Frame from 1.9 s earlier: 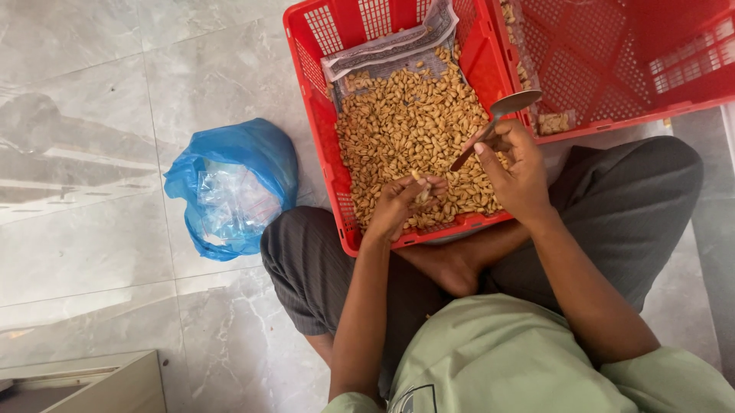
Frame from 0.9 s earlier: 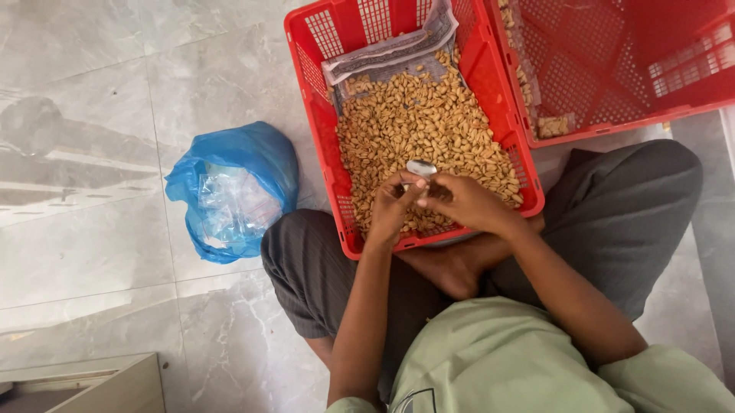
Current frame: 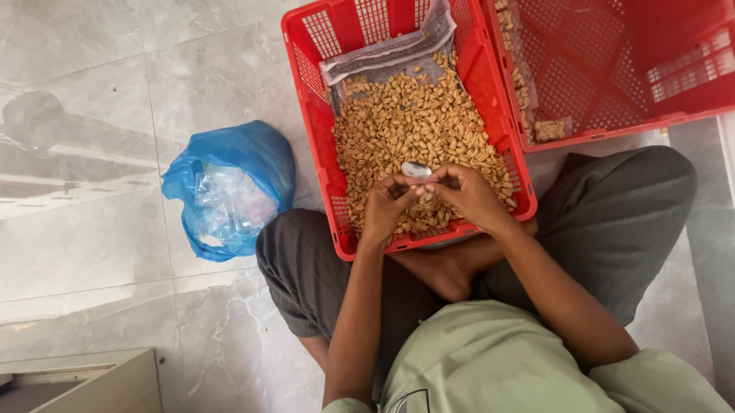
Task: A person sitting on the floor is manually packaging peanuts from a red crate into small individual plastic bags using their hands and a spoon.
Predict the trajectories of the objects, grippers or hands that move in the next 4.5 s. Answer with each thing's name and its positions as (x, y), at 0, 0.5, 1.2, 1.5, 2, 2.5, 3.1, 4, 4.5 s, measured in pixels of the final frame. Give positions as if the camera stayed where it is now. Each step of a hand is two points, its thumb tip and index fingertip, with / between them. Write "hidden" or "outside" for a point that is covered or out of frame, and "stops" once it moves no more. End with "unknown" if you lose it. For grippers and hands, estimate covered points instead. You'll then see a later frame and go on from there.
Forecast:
left hand: (426, 192)/(418, 183) (423, 189)/(417, 185) (417, 188)/(414, 186) (425, 191)/(420, 187) (420, 189)/(416, 185) (406, 182)/(413, 181) (424, 189)/(413, 178) (426, 193)/(421, 186) (415, 187)/(413, 184)
right hand: (428, 190)/(430, 182) (429, 188)/(429, 184) (433, 184)/(431, 180) (431, 190)/(428, 185) (431, 185)/(430, 182) (436, 180)/(430, 178) (433, 180)/(430, 170) (423, 190)/(425, 185) (422, 193)/(426, 196)

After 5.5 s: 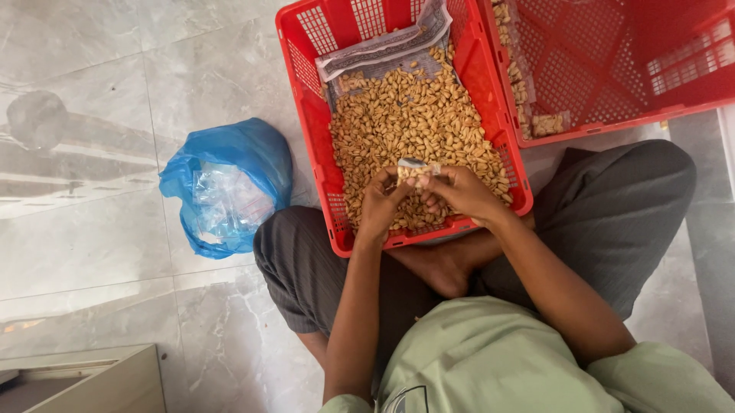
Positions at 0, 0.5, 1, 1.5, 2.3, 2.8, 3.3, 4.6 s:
left hand: (412, 180)/(408, 173) (409, 180)/(411, 173) (416, 182)/(413, 177) (418, 184)/(415, 188) (419, 187)/(412, 185) stops
right hand: (422, 180)/(423, 190) (424, 181)/(423, 168) (423, 180)/(426, 180) (419, 182)/(427, 187) (420, 199)/(427, 189) (425, 181)/(423, 168) (419, 184)/(424, 185) (423, 184)/(423, 170)

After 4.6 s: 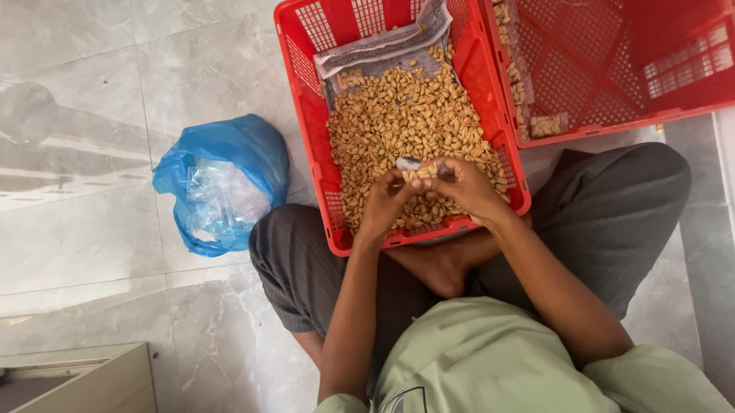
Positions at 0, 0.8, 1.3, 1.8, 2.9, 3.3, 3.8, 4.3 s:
left hand: (420, 185)/(414, 179) (415, 180)/(413, 182) (426, 187)/(421, 162) (420, 185)/(416, 181) (401, 174)/(405, 163) (416, 183)/(411, 176) (414, 180)/(409, 177) (407, 181)/(417, 171)
right hand: (422, 183)/(422, 168) (420, 189)/(424, 182) (427, 175)/(428, 151) (424, 179)/(424, 178) (423, 181)/(423, 161) (418, 184)/(422, 183) (418, 196)/(422, 188) (433, 167)/(421, 176)

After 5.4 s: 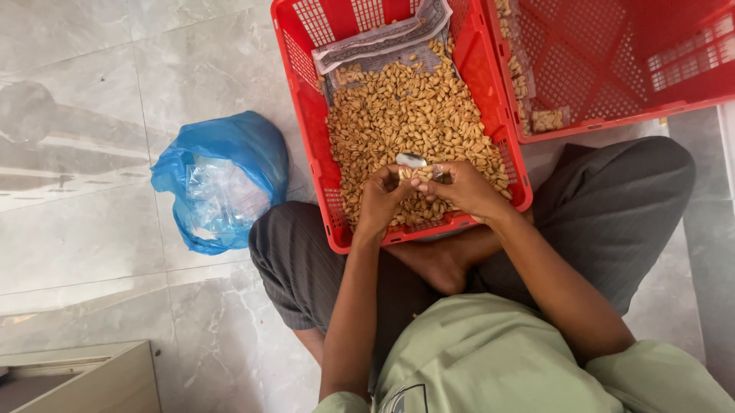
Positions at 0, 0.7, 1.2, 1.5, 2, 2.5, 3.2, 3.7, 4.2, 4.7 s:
left hand: (419, 182)/(411, 173) (402, 181)/(407, 155) (415, 181)/(412, 176) (415, 182)/(410, 174) (415, 179)/(412, 166) (415, 180)/(411, 173) (414, 177)/(411, 180) (406, 179)/(418, 166) (416, 179)/(413, 175) (417, 179)/(412, 178)
right hand: (419, 187)/(418, 180) (425, 177)/(423, 155) (422, 180)/(420, 178) (419, 187)/(417, 179) (431, 158)/(419, 162) (420, 180)/(419, 164) (418, 193)/(422, 185) (426, 175)/(422, 164) (418, 180)/(419, 172) (422, 188)/(426, 181)

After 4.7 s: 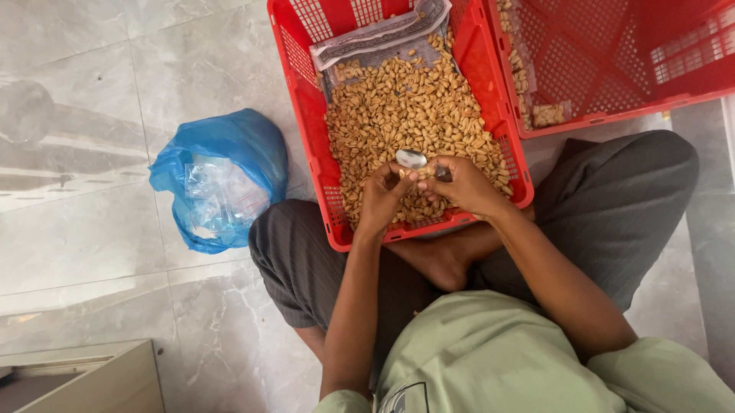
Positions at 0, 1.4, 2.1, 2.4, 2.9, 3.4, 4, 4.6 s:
left hand: (416, 176)/(411, 176) (417, 181)/(412, 173) (413, 176)/(410, 171) (419, 178)/(413, 173) (414, 173)/(412, 175) (398, 174)/(410, 175) (427, 186)/(422, 173) (427, 186)/(423, 180)
right hand: (421, 185)/(425, 178) (421, 186)/(424, 180) (422, 178)/(420, 166) (417, 184)/(419, 182) (414, 195)/(418, 189) (429, 164)/(417, 173) (412, 202)/(417, 210) (414, 208)/(418, 217)

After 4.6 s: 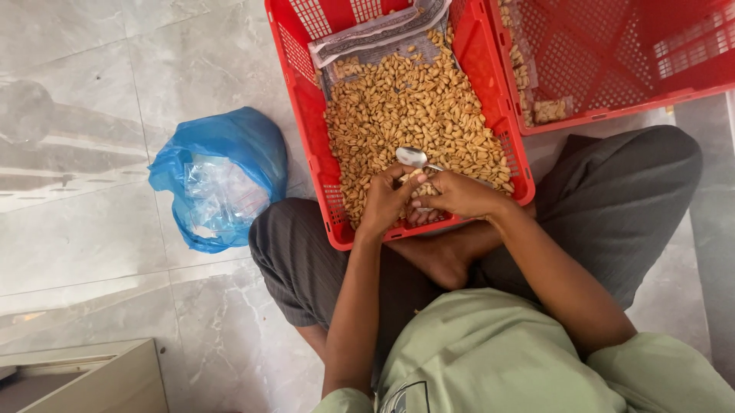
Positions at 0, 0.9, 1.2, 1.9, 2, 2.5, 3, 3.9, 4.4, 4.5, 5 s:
small clear bag of peanuts: (417, 178) (412, 174) (417, 179) (420, 178) (419, 176) (414, 171) (415, 175) (419, 159) (507, 85) (536, 66) (555, 68)
left hand: (426, 181)/(422, 176) (417, 176)/(417, 172) (431, 187)/(425, 177) (431, 182)/(426, 179) (424, 175)/(423, 173) (422, 175)/(416, 164) (426, 179)/(420, 172) (405, 152)/(415, 151) (394, 152)/(404, 149) stops
right hand: (413, 204)/(418, 213) (412, 190)/(414, 177) (410, 204)/(422, 211) (411, 202)/(418, 215) (411, 195)/(414, 212) (420, 184)/(422, 178) (421, 200)/(444, 201) (429, 161)/(427, 154) (530, 79)/(519, 66) (552, 57)/(544, 46) (577, 58)/(563, 57)

